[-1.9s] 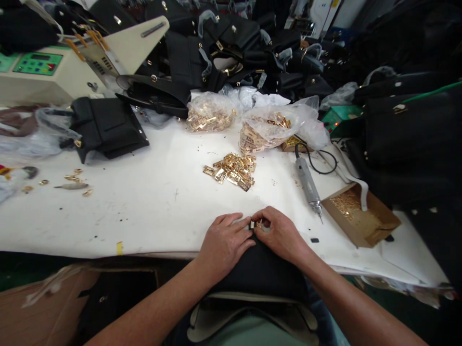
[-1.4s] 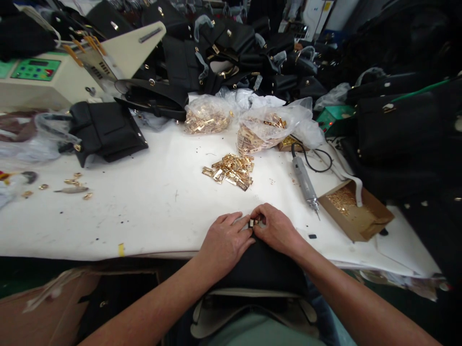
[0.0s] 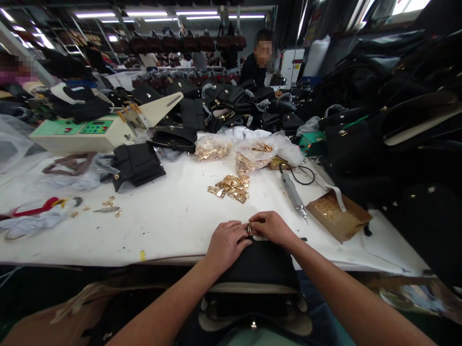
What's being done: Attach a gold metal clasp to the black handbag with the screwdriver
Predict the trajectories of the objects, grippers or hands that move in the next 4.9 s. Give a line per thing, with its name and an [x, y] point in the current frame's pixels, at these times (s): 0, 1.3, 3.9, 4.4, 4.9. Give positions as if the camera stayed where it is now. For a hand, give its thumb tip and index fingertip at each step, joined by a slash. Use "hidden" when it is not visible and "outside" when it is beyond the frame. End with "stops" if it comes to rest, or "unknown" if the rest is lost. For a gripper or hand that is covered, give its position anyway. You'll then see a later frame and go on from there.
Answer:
grey electric screwdriver: [293, 193] [293, 193] [306, 172] [312, 173] [327, 154]
right hand: [252, 225]/[248, 225] [254, 223]/[251, 225] [309, 169]/[301, 172] [307, 161]/[307, 167] [318, 149]/[319, 157]

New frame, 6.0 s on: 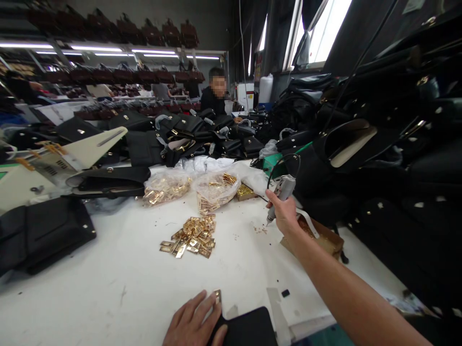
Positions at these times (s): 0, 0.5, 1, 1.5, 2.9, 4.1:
grey electric screwdriver: [281, 197] [283, 195] [265, 238] [241, 274] [240, 278] [216, 271]
gold metal clasp plate: [217, 297] [216, 298] [215, 298] [217, 311] stops
black handbag with cream lining: [247, 330] [244, 334] [242, 338] outside [234, 339] outside
right hand: [266, 190]/[271, 198] [269, 188]/[273, 197] [254, 226]/[254, 235] [222, 265]/[230, 267] [226, 260]/[230, 269] [193, 281]/[203, 289]

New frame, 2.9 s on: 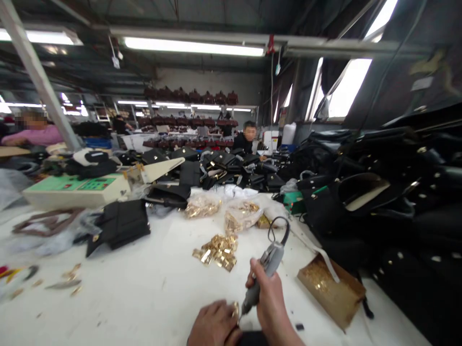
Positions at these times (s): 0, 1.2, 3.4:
grey electric screwdriver: [262, 276] [244, 266] [254, 279]
black handbag with cream lining: [250, 339] outside outside
right hand: [254, 257]/[254, 270] [227, 269]/[233, 279] [265, 294]/[263, 273]

